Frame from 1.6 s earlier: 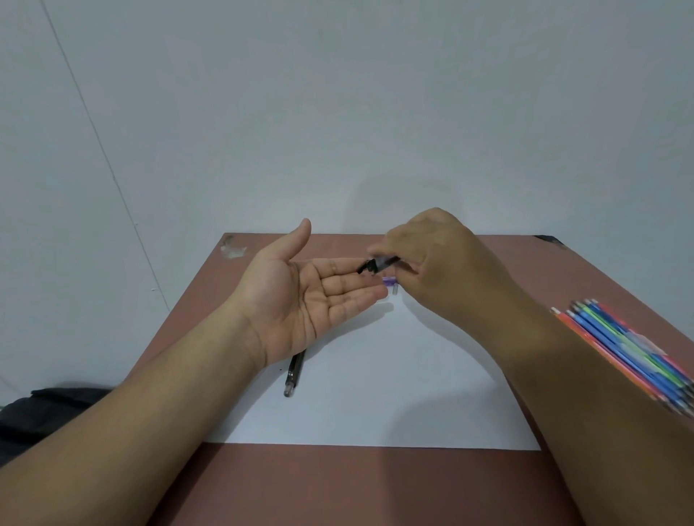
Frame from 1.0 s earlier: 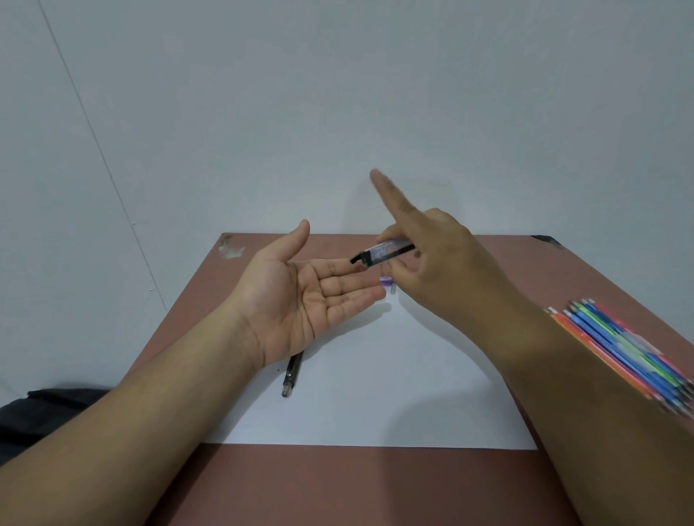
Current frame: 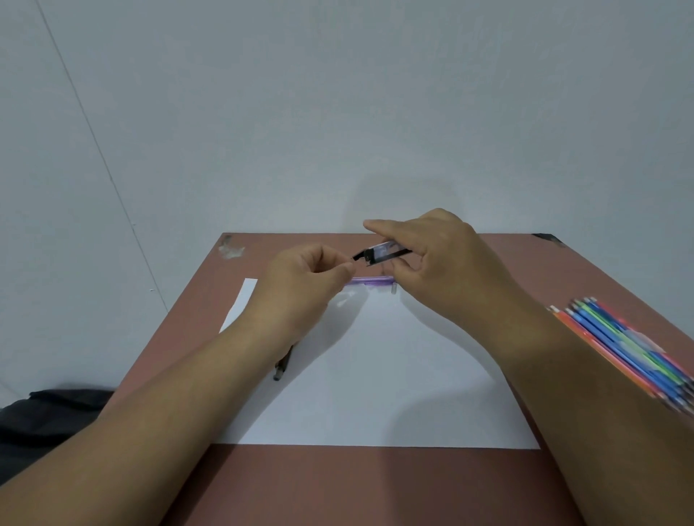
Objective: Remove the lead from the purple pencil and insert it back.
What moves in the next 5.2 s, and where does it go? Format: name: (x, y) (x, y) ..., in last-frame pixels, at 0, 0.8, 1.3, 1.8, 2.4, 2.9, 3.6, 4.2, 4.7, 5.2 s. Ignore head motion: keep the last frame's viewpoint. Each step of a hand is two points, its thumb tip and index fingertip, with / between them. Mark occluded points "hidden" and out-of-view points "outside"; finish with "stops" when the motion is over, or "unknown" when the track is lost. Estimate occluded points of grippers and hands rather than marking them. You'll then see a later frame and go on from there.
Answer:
clear lead refill case with black cap: (386, 252) (382, 254) (387, 251) (391, 249) (389, 250) (389, 250) (395, 246) (396, 245) (401, 243) (406, 241)
thin pencil lead: hidden hidden hidden (366, 260) hidden hidden (365, 260) (365, 258) (364, 255) (356, 242)
left hand: (354, 266)/(355, 268) (361, 264)/(358, 278) (356, 262)/(360, 271) (355, 258)/(359, 264) (359, 263)/(364, 265) (357, 260)/(360, 274) (355, 259)/(355, 264) (347, 258)/(350, 260) (344, 253)/(344, 258) (326, 238)/(326, 247)
right hand: (401, 255)/(369, 219) (400, 257)/(365, 221) (406, 257)/(372, 219) (409, 256)/(375, 216) (403, 257)/(373, 215) (403, 257)/(373, 213) (409, 255)/(380, 210) (411, 255)/(382, 209) (416, 254)/(386, 208) (418, 254)/(389, 209)

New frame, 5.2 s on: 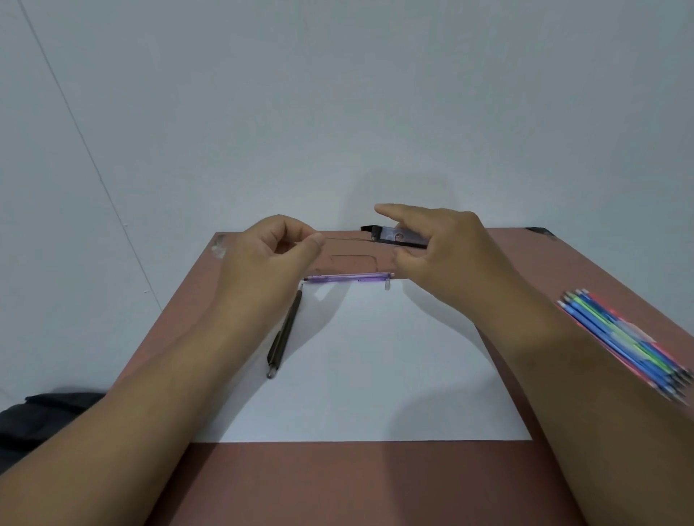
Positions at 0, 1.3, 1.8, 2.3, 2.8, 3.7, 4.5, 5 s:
clear lead refill case with black cap: (398, 236) (359, 265) (360, 264) (361, 319) (364, 341) stops
purple mechanical pencil: (347, 278) (347, 278) (347, 278) (347, 278) (347, 278) (365, 274) (336, 235) (332, 219)
thin pencil lead: (347, 239) (340, 231) (340, 229) (331, 221) (350, 249) (381, 223) (384, 213) hidden
left hand: (317, 235)/(317, 244) (321, 232)/(321, 237) (318, 227)/(320, 235) (295, 223)/(299, 231) (329, 245)/(330, 251) (360, 274)/(357, 257) (338, 239)/(335, 238) (337, 231)/(337, 222)
right hand: (409, 249)/(380, 205) (345, 275)/(350, 223) (346, 269)/(351, 223) (353, 331)/(321, 294) (373, 255)/(364, 240) (392, 236)/(386, 236) (399, 211)/(400, 207) (376, 225)/(373, 217)

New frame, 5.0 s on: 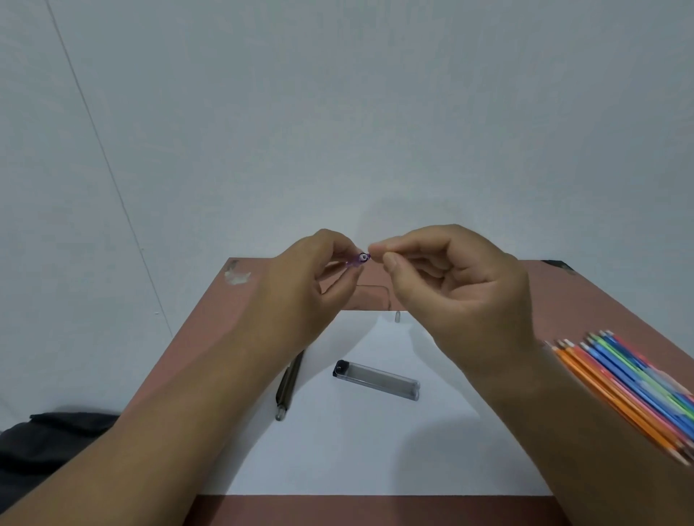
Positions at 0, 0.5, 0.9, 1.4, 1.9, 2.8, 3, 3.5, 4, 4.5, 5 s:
purple mechanical pencil: (349, 262) (343, 260) (345, 263) (343, 264) (343, 265) (349, 273) (360, 269) (336, 267) (327, 269) (336, 270) (336, 269)
thin pencil lead: hidden hidden hidden (378, 257) (402, 248) hidden hidden hidden hidden hidden hidden
small clear pencil cap: (398, 317) (398, 317) (398, 317) (398, 317) (398, 317) (398, 317) (398, 317) (398, 317) (393, 262) (388, 259) (385, 265)
left hand: (352, 265)/(352, 257) (348, 263)/(353, 253) (357, 264)/(357, 253) (356, 264)/(356, 257) (357, 266)/(355, 259) (362, 271)/(361, 265) (361, 273)/(361, 266) (349, 264)/(345, 260) (341, 268)/(343, 264) stops
right hand: (392, 265)/(389, 257) (384, 265)/(381, 255) (386, 263)/(383, 253) (387, 261)/(387, 254) (388, 262)/(390, 255) (388, 259)/(385, 245) (390, 259)/(388, 235) (409, 307)/(395, 306) (400, 263)/(398, 255) (394, 261)/(396, 252) (390, 265)/(391, 259)

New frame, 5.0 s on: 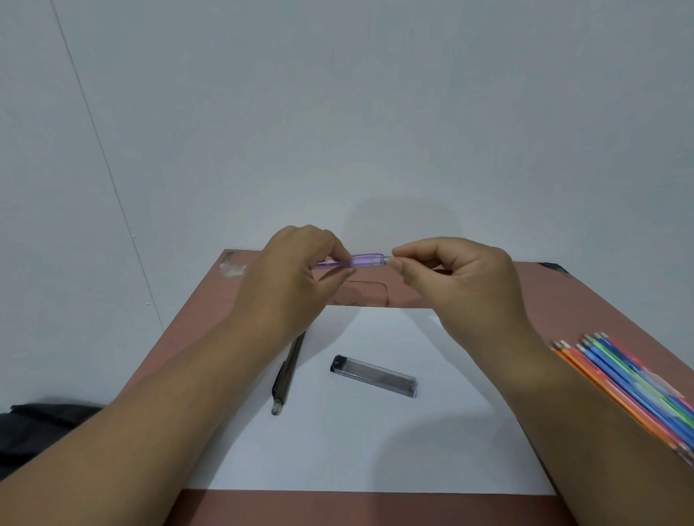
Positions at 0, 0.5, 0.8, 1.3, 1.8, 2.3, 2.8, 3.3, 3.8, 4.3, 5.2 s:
purple mechanical pencil: (340, 262) (369, 268) (398, 267) (459, 260) (471, 264) (474, 261) (471, 263) (474, 261) stops
small clear pencil cap: (388, 260) (436, 244) (465, 234) (517, 216) (534, 228) (539, 228) (536, 234) (542, 230) (538, 235) (541, 240) (544, 238)
left hand: (347, 267)/(347, 262) (378, 277)/(366, 270) (394, 291)/(383, 266) (365, 231)/(418, 296) (360, 229)/(416, 306) (359, 231)/(416, 303) (356, 233)/(416, 301) (359, 238)/(416, 300) (362, 243)/(417, 300) (371, 271)/(415, 300) (374, 276)/(415, 295)
right hand: (394, 261)/(395, 255) (407, 244)/(401, 244) (438, 225)/(409, 239) (509, 210)/(492, 231) (522, 224)/(513, 244) (528, 218)/(514, 244) (524, 225)/(517, 247) (532, 221)/(520, 245) (526, 226)/(516, 247) (526, 232)/(524, 249) (528, 231)/(526, 248)

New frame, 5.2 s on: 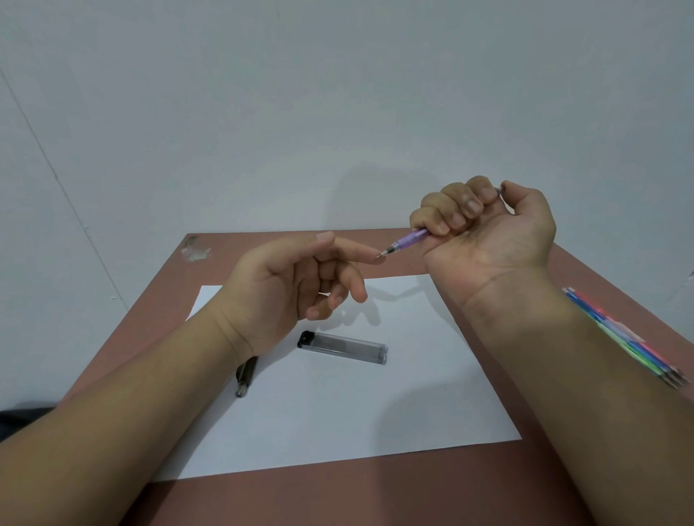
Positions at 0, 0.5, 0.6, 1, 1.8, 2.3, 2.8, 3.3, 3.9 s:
purple mechanical pencil: (440, 222) (443, 220) (442, 219) (442, 217) (442, 222) (435, 225) (429, 222) (398, 217) (462, 225)
small clear pencil cap: (500, 190) (505, 182) (507, 179) (509, 174) (502, 189) (494, 191) (486, 185) (429, 165) (438, 164)
left hand: (330, 244)/(375, 261) (330, 243)/(376, 262) (331, 244)/(376, 261) (328, 241)/(379, 263) (350, 264)/(380, 258) (365, 262)/(373, 264) (364, 262)/(372, 266) (359, 277)/(362, 283) (465, 283)/(454, 284)
right hand: (489, 186)/(486, 203) (499, 178)/(485, 199) (501, 175)/(485, 199) (505, 169)/(486, 196) (493, 184)/(487, 202) (487, 187)/(481, 204) (483, 175)/(467, 199) (392, 202)/(391, 185) (452, 217)/(449, 191)

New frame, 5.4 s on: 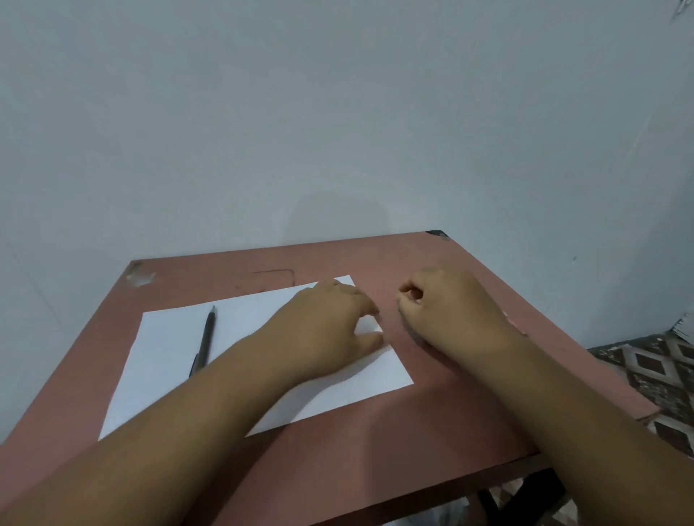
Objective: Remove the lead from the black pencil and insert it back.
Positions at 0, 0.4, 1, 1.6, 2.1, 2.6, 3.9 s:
black mechanical pencil: (204, 347) (204, 347) (167, 330) (180, 235) (201, 265) (181, 270) (199, 283)
small clear pencil cap: (180, 389) (180, 389) (148, 367) (215, 219) (233, 250) hidden (284, 296)
white sheet of paper: (247, 349) (247, 349) (247, 349) (244, 364) (248, 368) stops
left hand: (390, 332)/(380, 311) (222, 353)/(226, 330) (140, 350)/(157, 331) (219, 244)/(222, 242) (224, 269)/(228, 264) (210, 275)/(215, 272) (224, 285)/(228, 285)
right hand: (405, 291)/(406, 303) (284, 302)/(271, 297) (209, 315)/(191, 323) (245, 247)/(238, 233) (253, 245)/(245, 240) (288, 293)/(278, 293) (286, 284)/(284, 285)

